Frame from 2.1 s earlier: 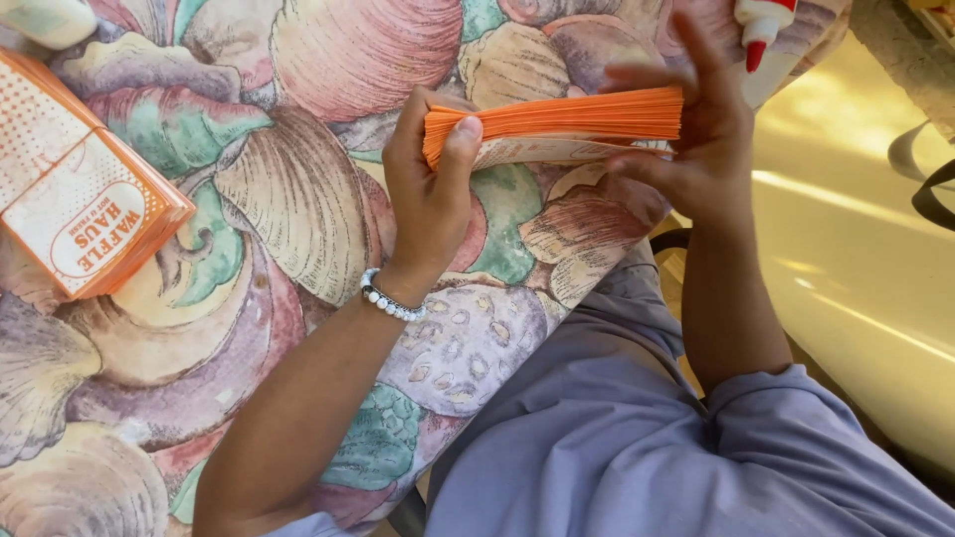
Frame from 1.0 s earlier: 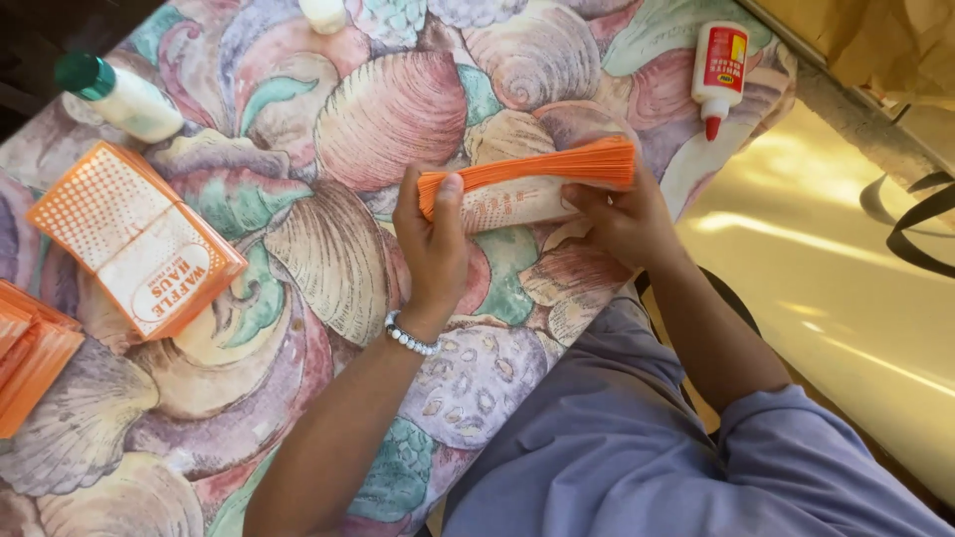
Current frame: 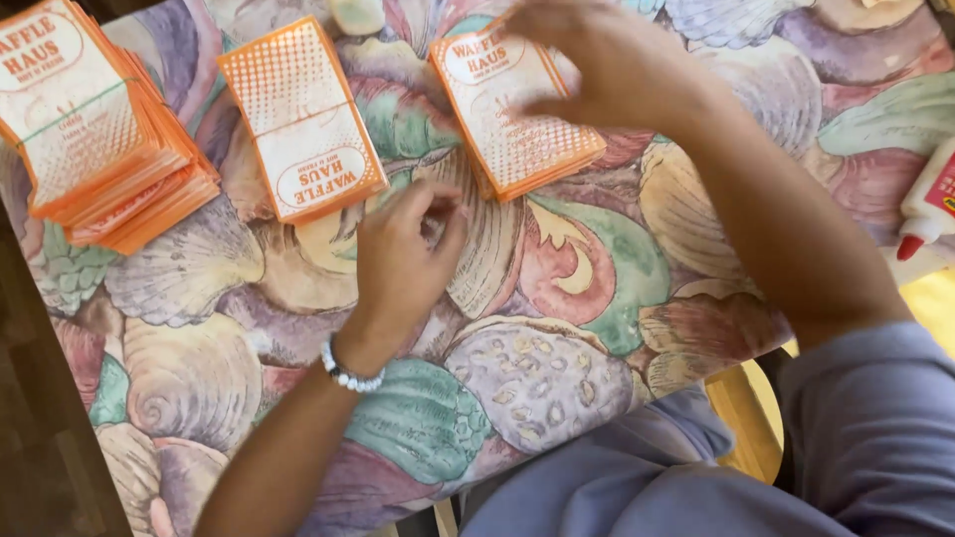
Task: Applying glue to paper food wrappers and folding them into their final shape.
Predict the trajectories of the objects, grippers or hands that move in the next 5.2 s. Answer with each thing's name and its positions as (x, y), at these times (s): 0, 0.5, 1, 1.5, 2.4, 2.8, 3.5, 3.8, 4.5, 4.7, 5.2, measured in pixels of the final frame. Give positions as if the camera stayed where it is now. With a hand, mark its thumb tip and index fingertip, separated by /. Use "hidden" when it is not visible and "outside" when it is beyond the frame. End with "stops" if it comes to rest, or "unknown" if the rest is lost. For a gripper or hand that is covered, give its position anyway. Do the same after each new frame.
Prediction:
stack of orange and white wrappers: (534, 116) (521, 112) (531, 126) (521, 128) (526, 138) (524, 141) (551, 134) (533, 108) (524, 100) (514, 97) (515, 118)
Waffle Haus paper wrapper: hidden hidden hidden hidden hidden hidden hidden (745, 95) (831, 128) (935, 160) (546, 247)
left hand: (464, 210)/(466, 193) (536, 194)/(518, 141) (535, 180)/(510, 146) (515, 160)/(500, 174) (508, 156)/(507, 165) (504, 157)/(504, 164) (543, 181)/(518, 135) (539, 184)/(530, 127) (516, 135)/(511, 81) (504, 114)/(462, 47) (530, 236)/(527, 213)

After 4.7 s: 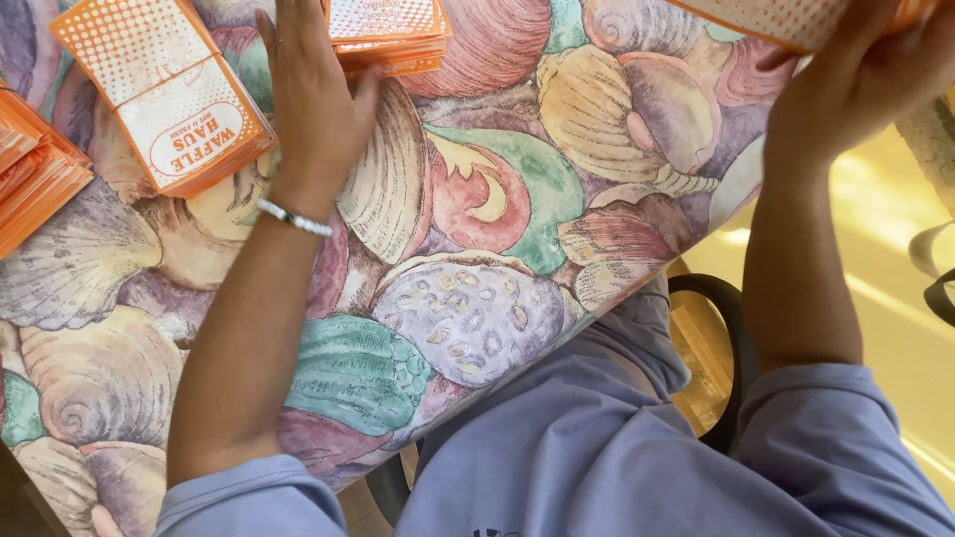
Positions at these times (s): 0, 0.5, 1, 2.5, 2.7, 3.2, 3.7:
stack of orange and white wrappers: (385, 30) (383, 52) stops
Waffle Haus paper wrapper: hidden hidden hidden (287, 264) (284, 253) (306, 257) (306, 233)
Waffle Haus paper wrapper: hidden hidden hidden (413, 211) (405, 195) stops
Waffle Haus paper wrapper: (783, 18) (447, 180) (493, 167) (570, 108) (577, 107) (577, 115) (564, 125)
left hand: (382, 52)/outside (424, 169)/(418, 147) (371, 217)/(363, 211) (447, 312)/(467, 269) (450, 300)/(468, 253) (363, 347)/(339, 262) (415, 319)/(382, 227)
right hand: outside/(866, 32) (509, 285)/(514, 176) (490, 171)/(486, 161) (571, 109)/(573, 108) (575, 102)/(580, 101) (581, 104)/(586, 107) (569, 111)/(606, 127)

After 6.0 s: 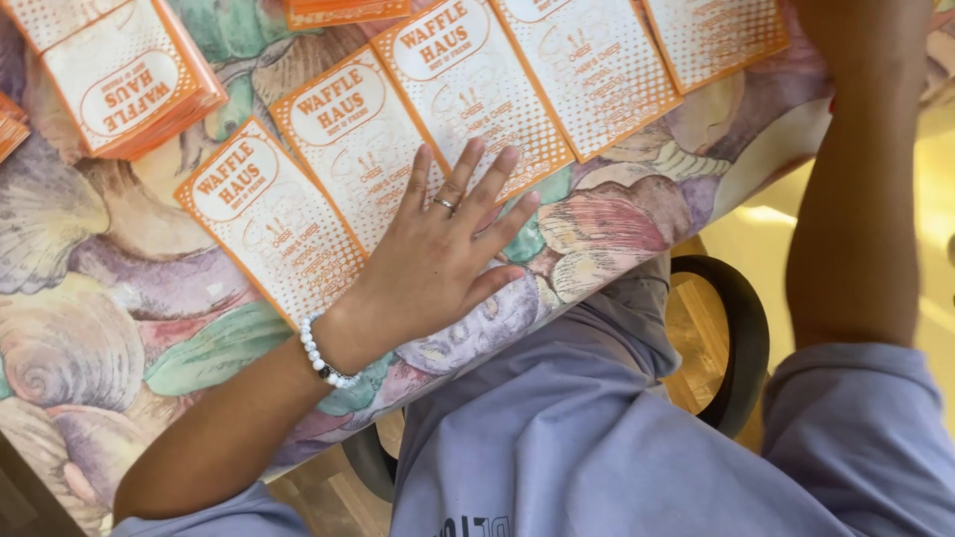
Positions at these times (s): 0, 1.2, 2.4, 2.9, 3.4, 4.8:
white glue bottle with red tip: (843, 88) (843, 88) (843, 88) (847, 131) (716, 214) (745, 220)
Waffle Haus paper wrapper: (272, 224) (256, 236) (244, 225) stops
Waffle Haus paper wrapper: (472, 98) (453, 132) stops
Waffle Haus paper wrapper: (716, 30) hidden (625, 115) (621, 146) (625, 156) (616, 168)
left hand: (526, 275)/(537, 197) (297, 347)/(276, 281) (566, 243)/(594, 192) (568, 244)/(578, 213) (563, 245)/(585, 216) (559, 247)/(564, 235)

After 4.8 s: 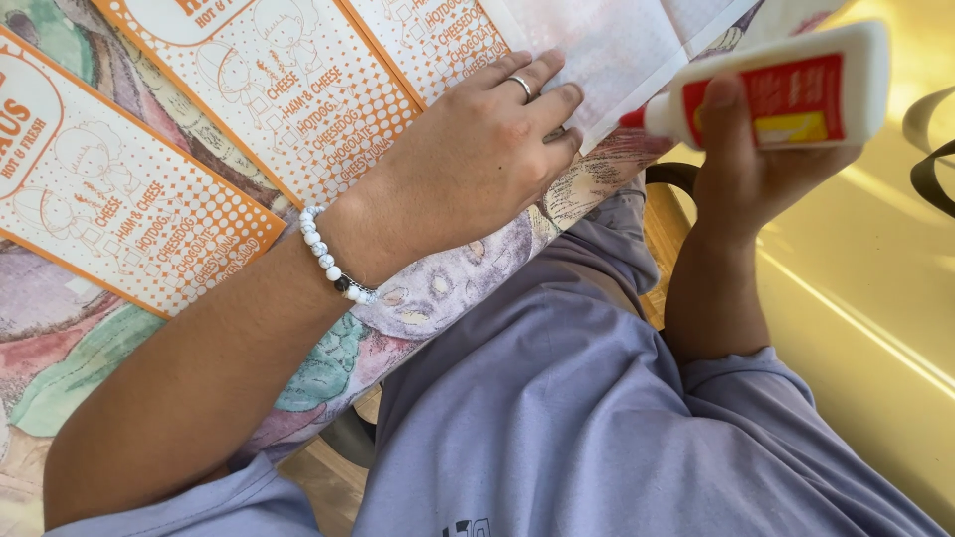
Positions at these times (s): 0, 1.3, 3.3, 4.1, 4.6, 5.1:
white glue bottle with red tip: (773, 98) (822, 60) (778, 134) (705, 151) (741, 125) (787, 93)
Waffle Haus paper wrapper: (619, 45) (620, 56) (610, 67) (602, 76) stops
left hand: (556, 161)/(558, 145) (553, 164)/(554, 149) (569, 116)/(536, 8) (552, 160)/(544, 53) (548, 165)/(542, 59) (546, 170)/(540, 58)
right hand: (727, 73)/(796, 42) (803, 27)/(869, 25) (755, 130)/(815, 111) (673, 141)/(771, 143) (714, 109)/(781, 112) (773, 71)/(811, 83)

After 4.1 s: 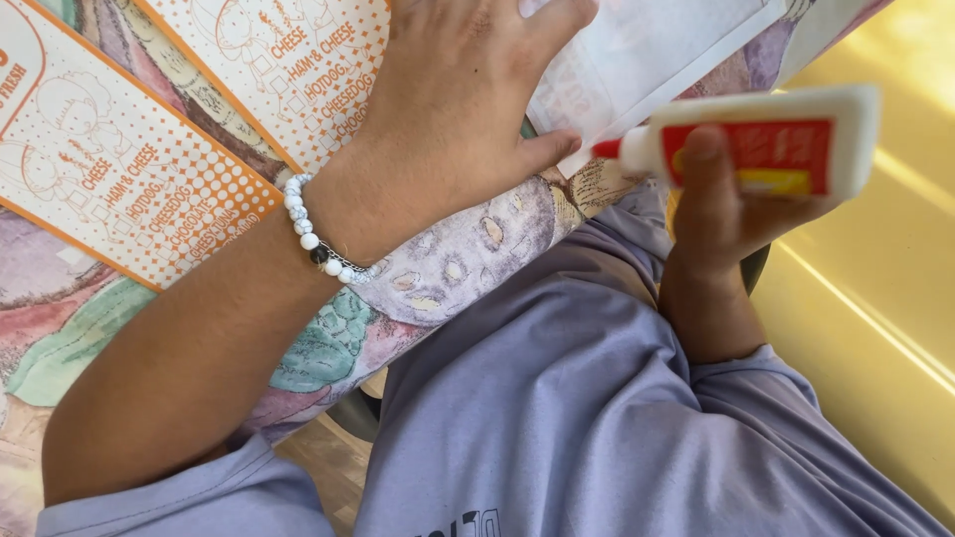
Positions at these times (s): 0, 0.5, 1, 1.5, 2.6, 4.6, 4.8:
white glue bottle with red tip: (754, 146) (809, 119) (871, 87) (907, 49) (933, 34) hidden hidden
Waffle Haus paper wrapper: (642, 52) (634, 57) (642, 53) (644, 54) (636, 50) (686, 101) (687, 89)
left hand: (577, 145)/(578, 22) (572, 150)/(575, 29) (569, 154)/(573, 28) (565, 152)/(574, 21) (565, 153)/(579, 10) (588, 244)/(617, 173) (583, 278)/(618, 219)
right hand: (710, 129)/(821, 137) (762, 95)/(837, 103) (838, 55)/(878, 72) (900, 14)/(953, 31) outside (829, 8)/outside (819, 52)/(843, 63)

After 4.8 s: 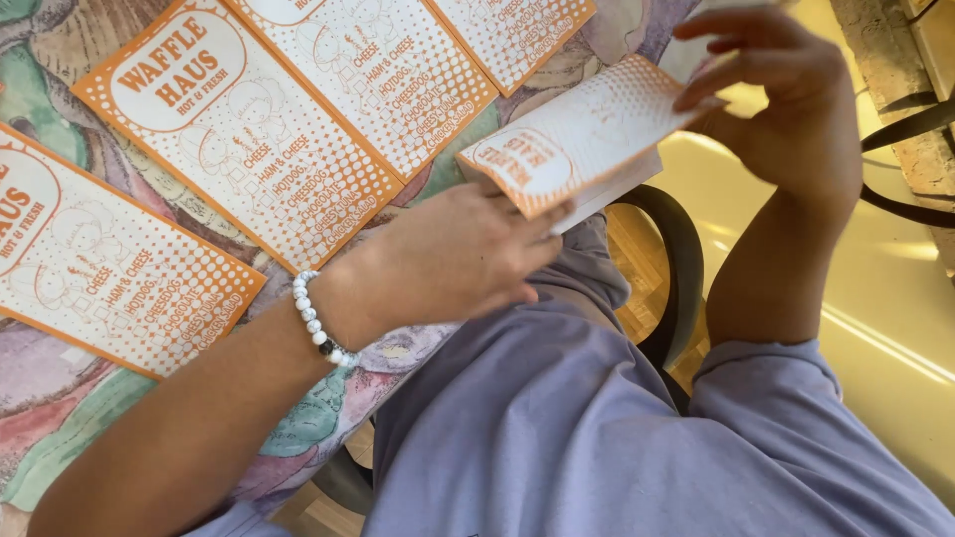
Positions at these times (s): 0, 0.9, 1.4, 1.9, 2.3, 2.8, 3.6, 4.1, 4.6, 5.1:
Waffle Haus paper wrapper: (575, 142) (592, 146) (619, 199) (615, 181) (628, 173) (605, 180) (587, 74) (563, 135) (592, 123) (586, 115)
left hand: (528, 302)/(545, 248) (575, 213)/(570, 174) (578, 185)/(580, 152) (563, 166)/(568, 140) (556, 161)/(557, 137) (534, 132)/(526, 126) (370, 14)/outside (543, 122)/(511, 93) (476, 41)/(448, 5) (466, 52)/(442, 38)
right hand: (665, 103)/(681, 108) (649, 150)/(714, 81) (674, 224)/outside (696, 143)/(712, 88) (698, 138)/outside (694, 71)/outside (643, 163)/outside (636, 183)/(635, 79) (681, 78)/outside (727, 61)/outside

